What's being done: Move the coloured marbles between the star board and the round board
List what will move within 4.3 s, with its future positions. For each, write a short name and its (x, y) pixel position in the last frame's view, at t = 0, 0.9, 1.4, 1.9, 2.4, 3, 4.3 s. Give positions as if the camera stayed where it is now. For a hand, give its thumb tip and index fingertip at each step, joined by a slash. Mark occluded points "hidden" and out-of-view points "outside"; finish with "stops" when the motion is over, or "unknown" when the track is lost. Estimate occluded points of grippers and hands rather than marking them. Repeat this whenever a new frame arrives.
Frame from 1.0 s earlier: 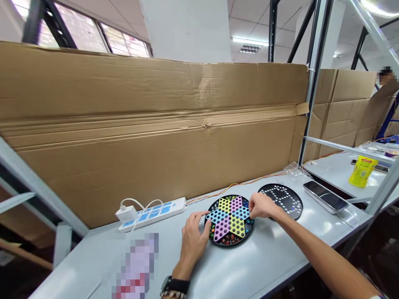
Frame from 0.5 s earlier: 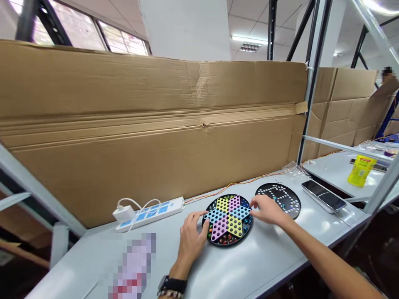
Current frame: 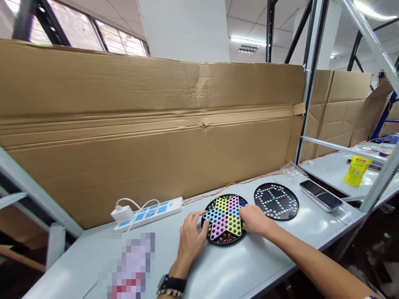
blue glass marble: (242, 218) (283, 211) (283, 211) (283, 211) (283, 211) (283, 211) hidden
blue glass marble: hidden (245, 226) (245, 226) (244, 227) (266, 201) (296, 211) hidden
right hand: (250, 224)/(243, 223) (252, 214)/(250, 213) (250, 225)/(243, 225) (248, 231)/(248, 234) (267, 202)/(265, 203) (249, 207)/(243, 203) unknown

